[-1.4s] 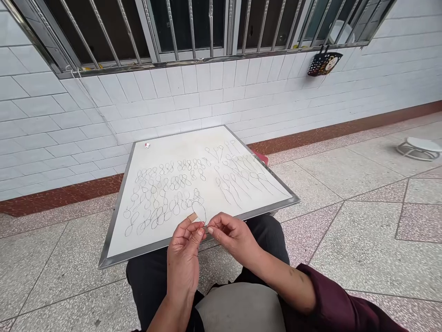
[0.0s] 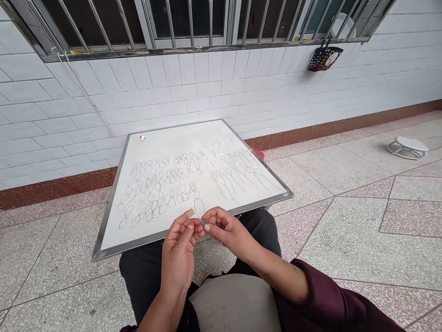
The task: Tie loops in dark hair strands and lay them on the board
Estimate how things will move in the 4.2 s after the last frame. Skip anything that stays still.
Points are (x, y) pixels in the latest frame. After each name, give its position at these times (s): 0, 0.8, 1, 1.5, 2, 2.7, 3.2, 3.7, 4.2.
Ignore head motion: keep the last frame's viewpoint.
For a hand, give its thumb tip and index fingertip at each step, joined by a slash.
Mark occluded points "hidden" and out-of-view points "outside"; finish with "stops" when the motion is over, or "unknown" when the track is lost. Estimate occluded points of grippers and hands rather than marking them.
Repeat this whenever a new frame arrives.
thin dark hair strand: (200, 213) (201, 214) (200, 214) (197, 218) (204, 220) (205, 225) (207, 228) (207, 230) (206, 234)
left hand: (193, 222)/(192, 213) (194, 222)/(192, 213) (199, 222)/(195, 213) (202, 223)/(197, 213) (207, 225)/(203, 216) (208, 230)/(206, 219) (208, 231)/(210, 224) (206, 234)/(206, 230) (209, 238)/(200, 218)
right hand: (204, 226)/(203, 222) (203, 226)/(202, 225) (203, 228)/(202, 225) (202, 232)/(201, 231) (206, 223)/(208, 225) (210, 222)/(207, 224) (210, 223)/(204, 220) (210, 228)/(202, 222) (206, 227)/(203, 226)

